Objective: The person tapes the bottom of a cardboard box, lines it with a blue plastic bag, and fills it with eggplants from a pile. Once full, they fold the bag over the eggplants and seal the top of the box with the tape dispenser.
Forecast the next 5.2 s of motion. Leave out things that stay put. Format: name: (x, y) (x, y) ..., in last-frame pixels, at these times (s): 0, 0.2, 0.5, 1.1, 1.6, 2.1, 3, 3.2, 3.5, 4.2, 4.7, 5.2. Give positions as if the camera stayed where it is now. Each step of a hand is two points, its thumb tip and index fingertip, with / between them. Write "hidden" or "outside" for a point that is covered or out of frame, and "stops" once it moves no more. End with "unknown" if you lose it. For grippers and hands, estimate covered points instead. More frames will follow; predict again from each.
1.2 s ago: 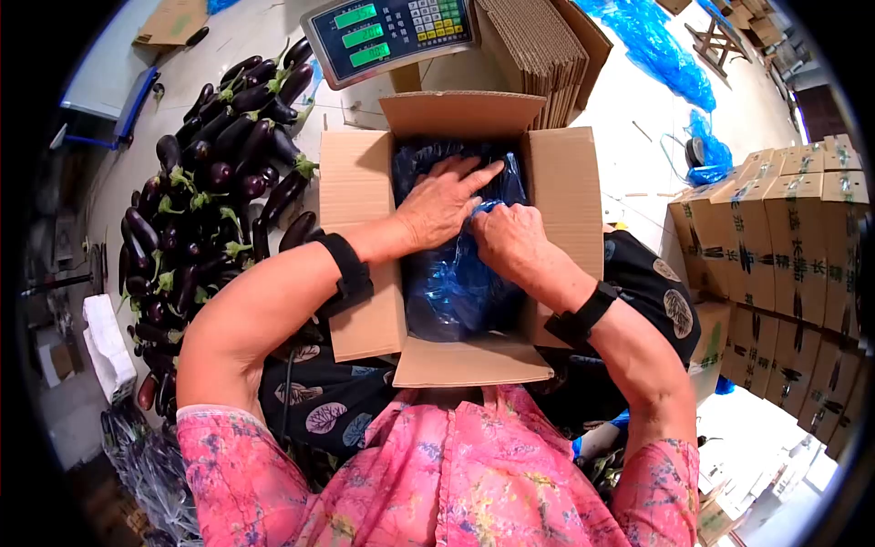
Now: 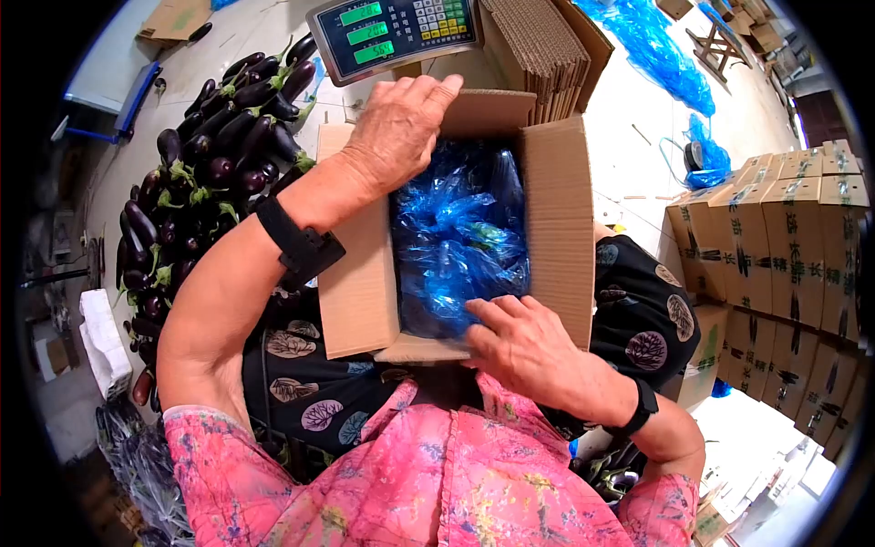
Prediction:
brown cardboard box: (458, 232) (458, 231) (459, 238) (450, 238) (446, 236) (427, 186) (434, 194) (434, 189) (438, 193) (443, 207) (448, 200) (437, 202)
yellow tape dispenser: hidden hidden hidden hidden hidden hidden (609, 256) (609, 256) (609, 256) (585, 258) (607, 153) (465, 125)
left hand: (436, 124)/(464, 85) (465, 160)/(459, 121) (440, 284)/(461, 181) (436, 286)/(463, 187) (355, 149)/(355, 120) (419, 106)/(399, 56) (443, 114)/(439, 80) (443, 113)/(438, 81) (452, 114)/(441, 85) (445, 124)/(444, 102) (447, 112)/(432, 81) (452, 114)/(430, 80)
right hand: (477, 358)/(479, 334) (479, 306)/(489, 282) (477, 298)/(483, 259) (500, 268)/(522, 215) (466, 277)/(530, 206) (437, 203)/(509, 144) (495, 173)/(499, 118) (594, 179)/(595, 145) (621, 278)/(637, 266) (592, 268)/(601, 263) (632, 179)/(615, 153) (493, 169)/(502, 112)

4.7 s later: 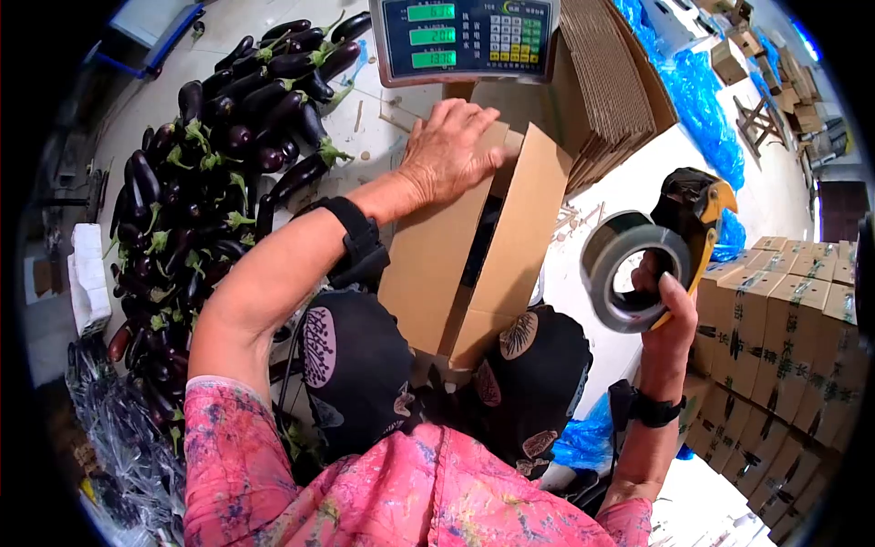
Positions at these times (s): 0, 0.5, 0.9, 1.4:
brown cardboard box: (474, 239) (464, 239) (437, 236) (437, 236)
yellow tape dispenser: (656, 253) (537, 203) (510, 211) (462, 206)
left hand: (501, 153)/(491, 111) (508, 160)/(489, 108) (439, 132)/(458, 134) (427, 165)/(433, 187)
right hand: (670, 282)/(659, 246) (548, 253)/(569, 184) (520, 268)/(540, 190) (497, 264)/(520, 191)

